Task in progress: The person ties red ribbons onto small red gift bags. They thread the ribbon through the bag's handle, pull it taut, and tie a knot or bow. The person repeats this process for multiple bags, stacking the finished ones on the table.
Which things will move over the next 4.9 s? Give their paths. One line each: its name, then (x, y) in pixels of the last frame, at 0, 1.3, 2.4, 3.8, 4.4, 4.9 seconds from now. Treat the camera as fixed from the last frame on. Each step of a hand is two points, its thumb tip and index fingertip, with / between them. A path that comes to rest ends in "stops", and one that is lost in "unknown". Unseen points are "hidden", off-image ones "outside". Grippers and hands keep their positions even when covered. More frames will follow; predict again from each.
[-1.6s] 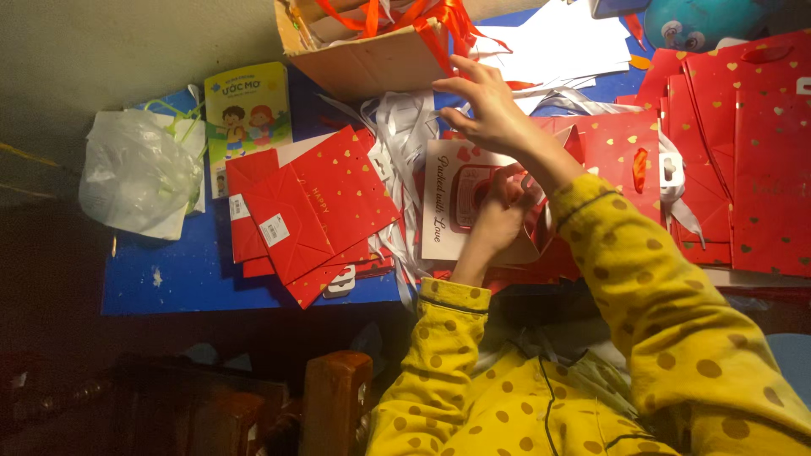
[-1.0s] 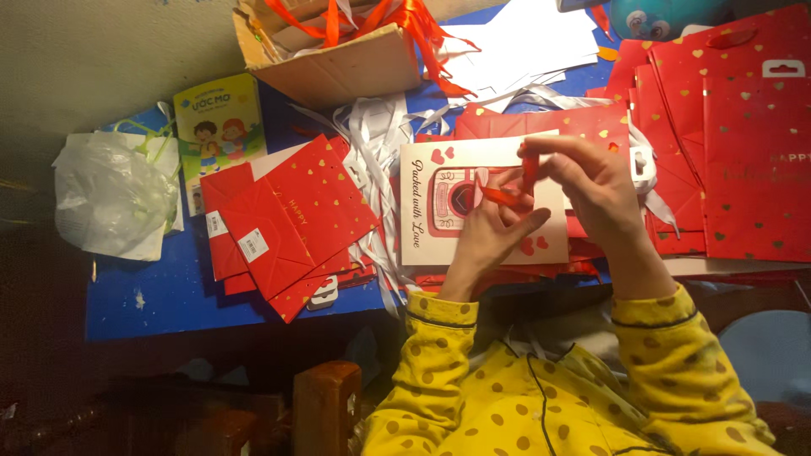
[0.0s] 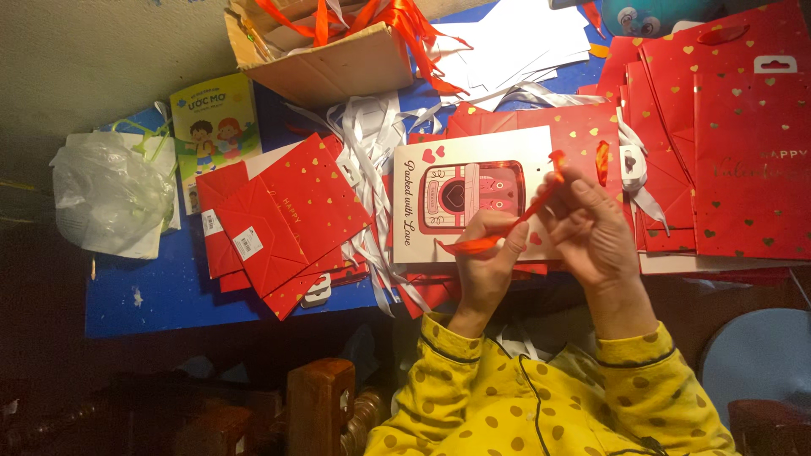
white "Packed with Love" gift bag: (475, 196) (475, 196) (464, 186) (467, 172) stops
red ribbon: (520, 219) (605, 260) (548, 216) (522, 200) (539, 195) (510, 176)
left hand: (523, 228)/(515, 226) (514, 280)/(517, 274) (528, 191)/(518, 179) (514, 173)/(511, 164) (522, 183)/(520, 178) (486, 165)/(487, 165)
right hand: (578, 184)/(569, 171) (709, 173)/(711, 159) (549, 163)/(543, 158) (532, 181)/(527, 175) (541, 175)/(537, 169) (527, 185)/(529, 178)

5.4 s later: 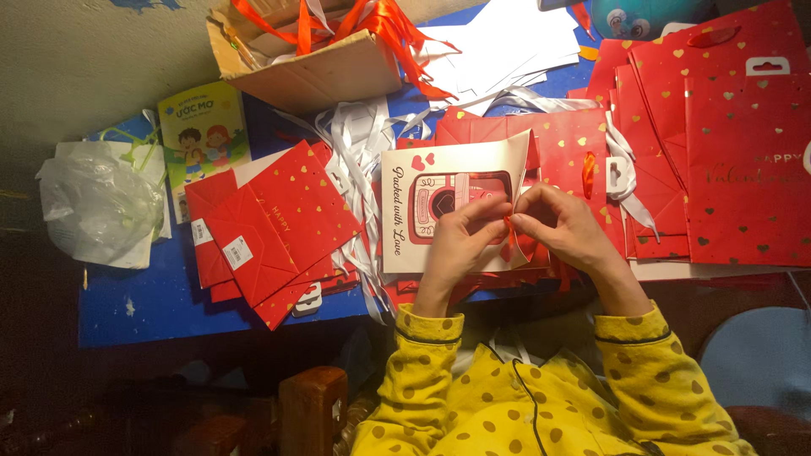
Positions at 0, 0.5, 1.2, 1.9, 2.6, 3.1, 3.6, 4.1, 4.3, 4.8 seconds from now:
red ribbon: (513, 228) (506, 200) (497, 193) (490, 203) (480, 190) (472, 200) (480, 194) stops
left hand: (502, 223)/(499, 194) (492, 187)/(494, 189) (502, 200)/(501, 203) (478, 187)/(481, 185) (503, 210)/(504, 203) (494, 201)/(493, 177) (499, 208)/(502, 202) (492, 197)/(493, 197) (501, 211)/(501, 204) (494, 199)/(494, 193)

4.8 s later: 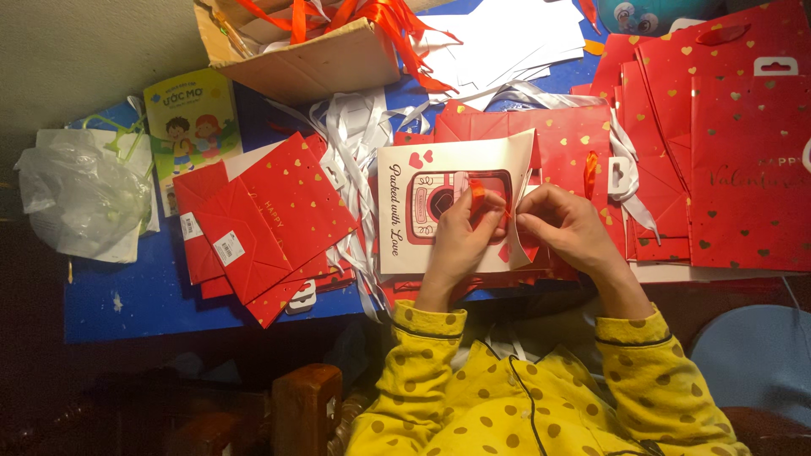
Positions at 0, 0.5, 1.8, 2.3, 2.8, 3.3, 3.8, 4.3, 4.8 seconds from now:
red ribbon: (488, 200) (494, 207) (486, 206) (483, 204) (480, 208) (481, 208) (488, 208) (480, 193) (446, 186)
left hand: (500, 210)/(501, 203) (512, 223)/(511, 210) (506, 217)/(505, 214) (505, 218)/(505, 210) (510, 223)/(511, 216) (496, 215)/(509, 205) (506, 214)/(509, 200) (470, 194)/(468, 184) (404, 169)/(407, 171)
right hand: (522, 221)/(521, 214) (526, 223)/(525, 217) (523, 223)/(520, 214) (525, 221)/(525, 213) (526, 220)/(525, 211) (525, 220)/(524, 211) (533, 208)/(547, 155) (538, 199)/(521, 167) (511, 208)/(505, 195)

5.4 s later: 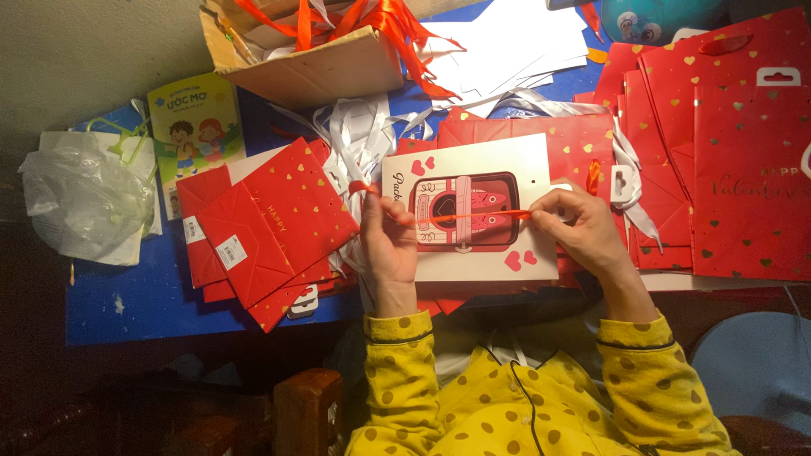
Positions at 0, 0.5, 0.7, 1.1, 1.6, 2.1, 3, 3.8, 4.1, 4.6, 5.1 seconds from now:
white "Packed with Love" gift bag: (468, 210) (470, 210) (479, 211) (476, 212) (474, 219) (476, 216) (475, 224) (477, 233) (474, 236) (476, 242) (480, 239)
red ribbon: (444, 218) (513, 207) (532, 208) (537, 205) (543, 211) (523, 218) (544, 245) (452, 235) (445, 245) (465, 267) (497, 268)
left hand: (371, 200)/(379, 193) (527, 213)/(526, 197) (543, 215)/(543, 203) (504, 195)/(512, 186) (547, 223)/(540, 215) (519, 206)/(524, 203) (542, 252)/(557, 234) (413, 239)/(412, 232) (357, 248)/(344, 231) (396, 253)/(382, 233) (466, 229)/(462, 204)
right hand: (538, 214)/(535, 216) (529, 224)/(525, 194) (544, 225)/(535, 215) (539, 228)/(540, 233) (542, 235)/(531, 232) (546, 240)/(546, 246) (551, 238)/(536, 246) (551, 240)/(541, 224) (543, 241)/(534, 228) (534, 255)/(532, 239) (536, 257)/(534, 228)

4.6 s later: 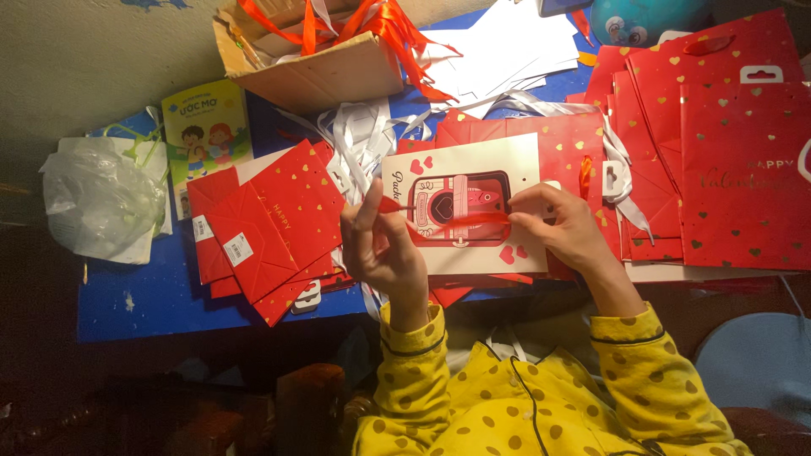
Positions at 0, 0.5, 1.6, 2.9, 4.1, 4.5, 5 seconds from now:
white "Packed with Love" gift bag: (463, 208) (466, 204) (460, 202) (437, 192) (441, 181) stops
red ribbon: (450, 223) (479, 224) (558, 281) (464, 231) (467, 224) stops
left hand: (386, 204)/(372, 183) (448, 182)/(444, 159) (575, 257)/(591, 234) (474, 163)/(471, 144) (482, 155)/(478, 145) stops
right hand: (515, 217)/(513, 204) (517, 219)/(514, 192) (514, 208)/(515, 175) (497, 169)/(505, 132) (502, 159)/(496, 146) (504, 159)/(496, 149) (517, 142)/(512, 143)

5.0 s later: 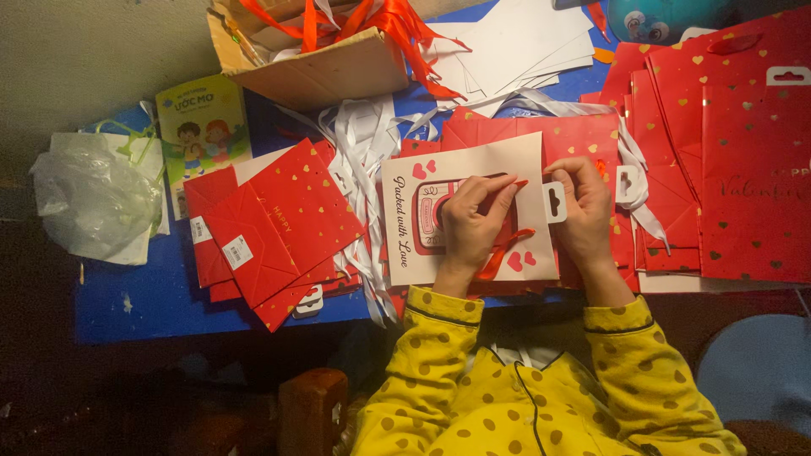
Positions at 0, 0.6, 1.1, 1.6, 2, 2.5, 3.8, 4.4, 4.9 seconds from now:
red ribbon: (495, 258) (498, 256) (500, 254) (509, 245) (513, 240) (513, 239) (504, 208) (500, 215) (482, 205)
left hand: (514, 190)/(514, 176) (514, 187)/(512, 175) (519, 187)/(519, 175) (516, 183)/(516, 172) (520, 188)/(518, 175) (517, 188)/(513, 174) (512, 199)/(505, 173) (505, 192)/(506, 173) (457, 186)/(462, 164)
right hand: (553, 173)/(547, 174) (530, 191)/(527, 173) (545, 182)/(542, 179) (536, 193)/(534, 161) (545, 188)/(542, 179) (546, 187)/(550, 167) (538, 195)/(535, 180) stops

